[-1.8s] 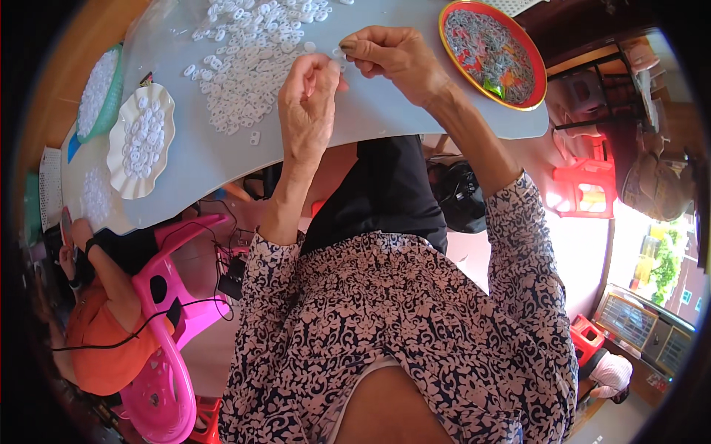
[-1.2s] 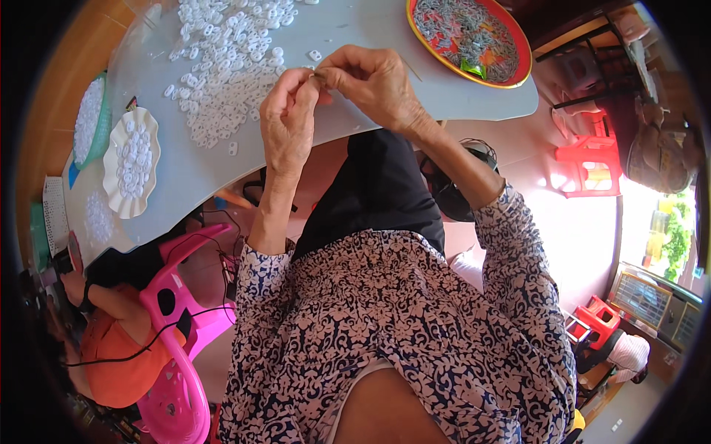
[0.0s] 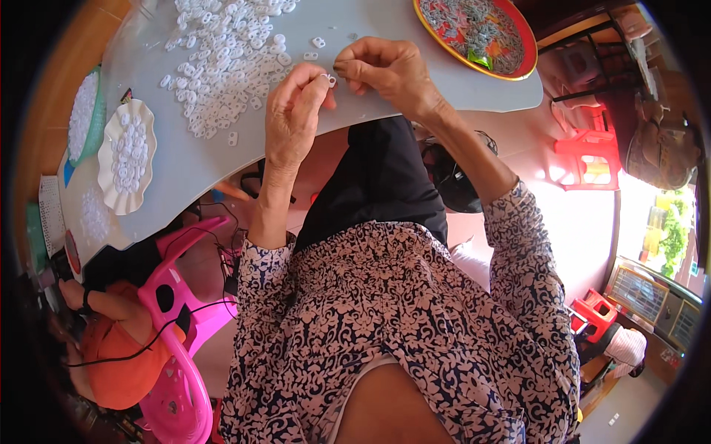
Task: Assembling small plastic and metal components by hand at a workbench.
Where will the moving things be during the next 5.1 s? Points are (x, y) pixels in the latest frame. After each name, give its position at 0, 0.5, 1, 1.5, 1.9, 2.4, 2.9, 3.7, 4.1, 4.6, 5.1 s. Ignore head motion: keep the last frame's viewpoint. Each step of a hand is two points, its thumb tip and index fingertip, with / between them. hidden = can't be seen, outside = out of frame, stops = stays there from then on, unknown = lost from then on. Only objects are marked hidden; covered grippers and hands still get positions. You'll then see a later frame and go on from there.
white plastic two-hole base piece: (329, 80) (334, 79) (337, 80) (342, 83) (339, 82) (340, 79) (341, 72) hidden hidden (339, 72) (339, 72)
white plastic oval cover piece: hidden hidden hidden hidden hidden hidden hidden hidden (297, 34) (328, 54) (336, 58)
left hand: (324, 77)/(330, 85) (331, 78)/(333, 84) (332, 77)/(334, 84) (340, 81)/(342, 87) (336, 81)/(338, 85) (340, 83)/(341, 84) (290, 53)/(291, 46) (284, 36)/(287, 29) (297, 38)/(297, 29) (319, 46)/(330, 51) (327, 52)/(332, 57)
right hand: (340, 67)/(337, 66) (343, 64)/(338, 56) (344, 69)/(339, 61) (344, 71)/(342, 75) (349, 62)/(346, 70) (344, 72)/(343, 74) (344, 72)/(341, 71) (340, 79)/(340, 77) (340, 77)/(338, 75) (349, 67)/(344, 54) (350, 71)/(347, 53)

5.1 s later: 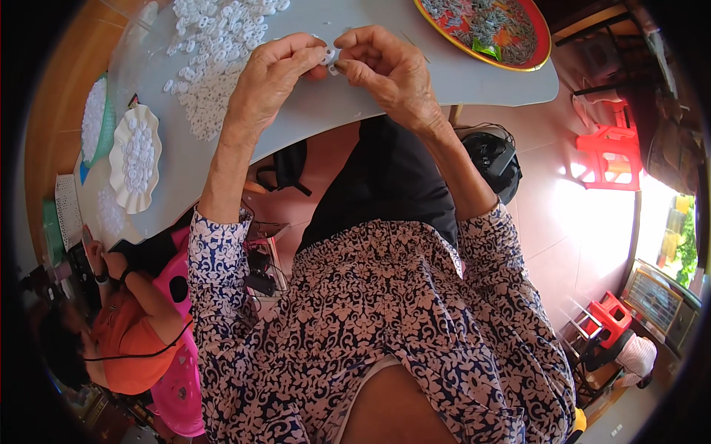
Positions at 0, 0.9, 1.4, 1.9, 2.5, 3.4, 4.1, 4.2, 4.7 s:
white plastic oval cover piece: (330, 54) (335, 53) (334, 63) (337, 69) (337, 72) (342, 63) hidden hidden hidden
left hand: (319, 49)/(328, 53) (328, 51)/(331, 68) (321, 56)/(327, 71) (322, 69)/(322, 75) (322, 63)/(322, 83) (334, 76)/(335, 91) (331, 83)/(337, 100) (332, 83)/(337, 100) (324, 76)/(334, 93)
right hand: (344, 67)/(340, 49) (342, 64)/(341, 45) (329, 85)/(333, 58) (329, 85)/(341, 66) (328, 86)/(344, 72) (345, 68)/(344, 60) (289, 35)/(280, 31) (288, 36)/(278, 32) (307, 42)/(308, 37)

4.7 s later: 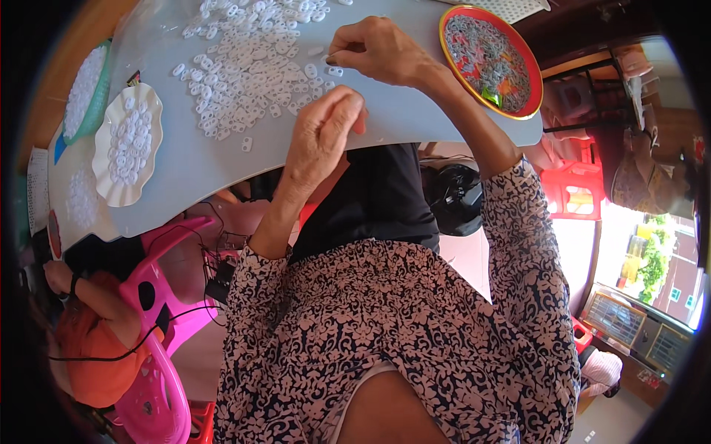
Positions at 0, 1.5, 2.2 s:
white plastic two-hole base piece: hidden (352, 89) (365, 98)
left hand: (358, 98)/(359, 115) (347, 89)/(351, 90) (360, 97)/(361, 101)
right hand: (336, 59)/(335, 54) (383, 66)/(380, 61) (377, 50)/(384, 50)

